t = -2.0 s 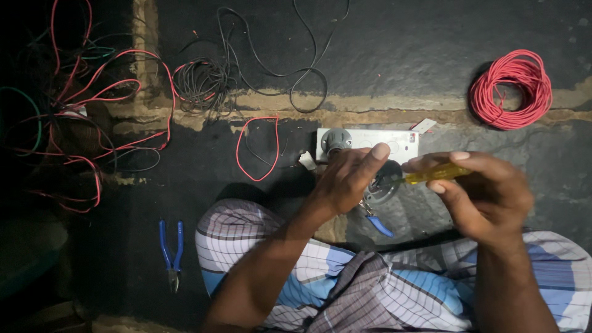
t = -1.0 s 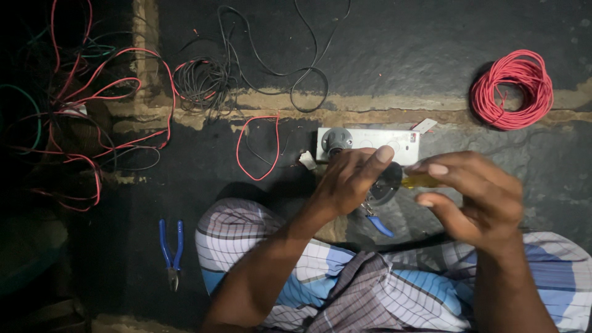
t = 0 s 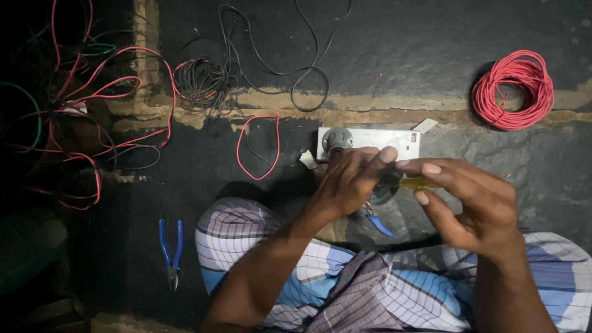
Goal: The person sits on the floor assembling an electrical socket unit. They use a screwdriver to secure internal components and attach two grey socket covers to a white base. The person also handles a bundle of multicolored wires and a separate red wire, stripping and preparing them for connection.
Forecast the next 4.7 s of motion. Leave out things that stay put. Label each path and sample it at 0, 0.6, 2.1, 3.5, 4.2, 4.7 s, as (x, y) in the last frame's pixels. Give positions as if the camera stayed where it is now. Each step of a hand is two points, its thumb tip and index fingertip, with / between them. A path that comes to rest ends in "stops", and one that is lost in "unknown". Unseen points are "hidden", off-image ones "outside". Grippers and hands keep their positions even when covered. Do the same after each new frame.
grey round lamp socket: (385, 183) (383, 179) (372, 124) (369, 145) (369, 138) (369, 138)
left hand: (386, 152)/(384, 172) (386, 154)/(384, 160) (373, 131)/(366, 133) (333, 150)/(335, 118) (329, 147)/(333, 116) (328, 147)/(334, 115)
right hand: (418, 197)/(427, 169) (408, 192)/(414, 167) (377, 152)/(389, 118) (378, 160)/(374, 130) (446, 127)/(453, 99) (417, 140)/(417, 124)

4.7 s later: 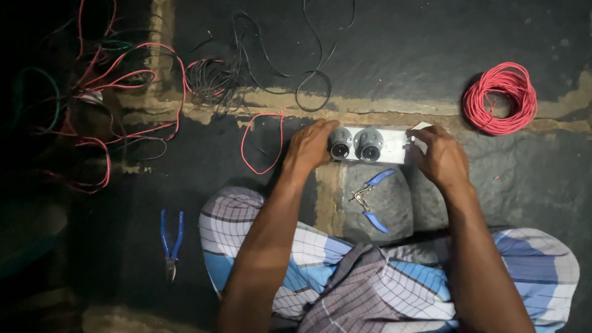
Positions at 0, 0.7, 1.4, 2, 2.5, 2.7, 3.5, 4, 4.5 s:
yellow-handled screwdriver: hidden hidden hidden (417, 166) (435, 183) (425, 183) (430, 179) hidden hidden
small white switch module: (308, 158) (308, 158) (312, 138) (381, 157) (423, 133) (404, 132) (404, 128) (401, 131) (402, 141)
left hand: (328, 152)/(335, 122) (302, 152)/(303, 137) (318, 146)/(315, 128) (380, 170)/(390, 142) (351, 128)/(348, 104) (338, 129)/(339, 107) (338, 136)/(343, 115) stops
right hand: (411, 148)/(411, 133) (417, 143)/(421, 135) (424, 157)/(423, 148) (388, 169)/(394, 144) (433, 139)/(429, 121) (415, 138)/(411, 125) (415, 133)/(414, 123) (401, 141)/(413, 134) (393, 149)/(406, 130)

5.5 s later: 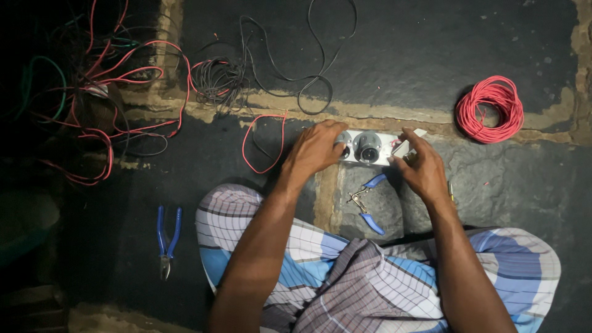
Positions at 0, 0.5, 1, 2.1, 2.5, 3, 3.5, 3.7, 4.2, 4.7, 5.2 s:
small white switch module: (401, 150) (406, 148) (438, 162) (430, 164) (441, 160) (439, 157) stops
basket of tangled multicolored wires: (78, 104) (78, 104) (78, 104) (76, 103) (114, 138) (108, 145) stops
left hand: (341, 144)/(345, 126) (340, 143)/(344, 124) (339, 139)/(341, 118) (82, 140)/(76, 140) (157, 161)/(159, 163) (107, 179)/(113, 168) (139, 155)/(137, 128) (134, 137)/(137, 117) (128, 127)/(129, 119) (139, 127)/(138, 119) (126, 162)/(110, 137)
right hand: (393, 159)/(404, 128) (398, 159)/(413, 133) (423, 167)/(445, 148) (432, 168)/(446, 156) (431, 165)/(443, 155) (432, 162)/(443, 150) (428, 159)/(439, 150) stops

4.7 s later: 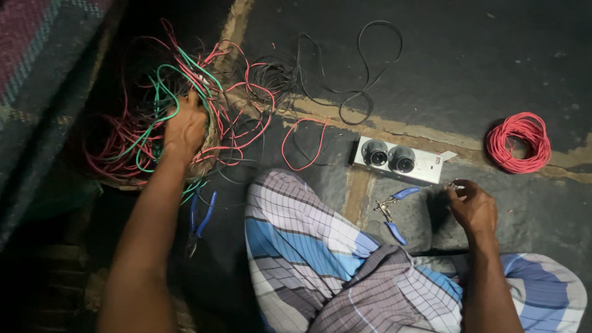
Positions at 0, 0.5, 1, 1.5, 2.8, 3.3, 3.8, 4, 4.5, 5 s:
yellow-handled screwdriver: hidden hidden hidden (489, 180) (464, 181) (473, 182) (471, 185) (469, 198) hidden hidden
small white switch module: (455, 187) (456, 187) (459, 187) (472, 183) (483, 141) stops
black plug body: hidden (184, 132) (165, 135) (389, 140) (421, 175) (423, 171) (418, 173) (416, 171) (414, 167) (416, 166)
black plug cap: hidden hidden (171, 129) (437, 124) (458, 148) (464, 150) (462, 151) (457, 174) (436, 196) (439, 195)
left hand: (195, 120)/(196, 113) (188, 140)/(181, 117) (175, 142)/(160, 126) (394, 159)/(398, 125) (427, 196)/(438, 171) (426, 189)/(430, 174) (427, 189)/(426, 174) (430, 188)/(427, 174) (426, 182)/(425, 167) (425, 179)/(426, 166)
right hand: (448, 187)/(457, 181) (448, 187)/(457, 180) (449, 185)/(458, 180) (463, 172)/(464, 163) (436, 186)/(437, 168) (446, 190)/(448, 169) (448, 194)/(446, 176) (443, 205)/(444, 194) (425, 214)/(428, 210) (445, 204)/(438, 189)

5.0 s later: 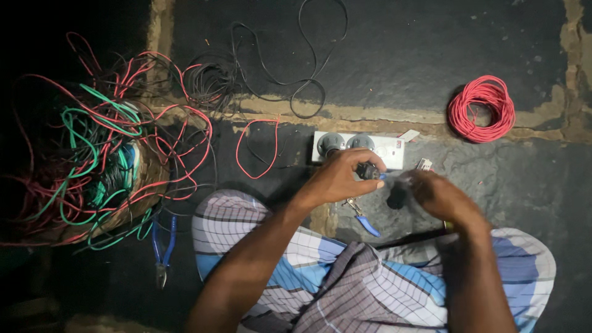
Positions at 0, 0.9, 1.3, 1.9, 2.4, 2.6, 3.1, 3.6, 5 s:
yellow-handled screwdriver: hidden (425, 172) (423, 171) (418, 172) (412, 170) (414, 168) (415, 165) (415, 163) (426, 168)
left hand: (378, 186)/(379, 170) (382, 182)/(382, 165) (382, 185)/(381, 167) (381, 183)/(378, 166) (377, 184)/(377, 167) (378, 183)/(379, 168) (381, 183)/(381, 167) (380, 183)/(380, 167) (382, 179)/(383, 158)
right hand: (412, 191)/(404, 175) (432, 172)/(457, 167) (430, 171)/(456, 167) (423, 171)/(449, 163) (421, 174)/(427, 160) (419, 175)/(426, 158) (427, 170)/(435, 152) (427, 166)/(435, 147) (433, 165)/(451, 158)

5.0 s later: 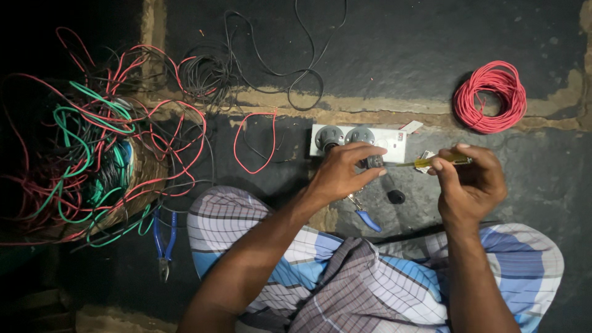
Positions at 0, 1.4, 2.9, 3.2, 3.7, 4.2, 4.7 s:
right hand: (438, 159)/(457, 151) (427, 168)/(433, 150) (436, 161)/(450, 131) (428, 157)/(443, 136) (424, 157)/(438, 140) (437, 164)/(443, 135) (438, 163)/(456, 122)

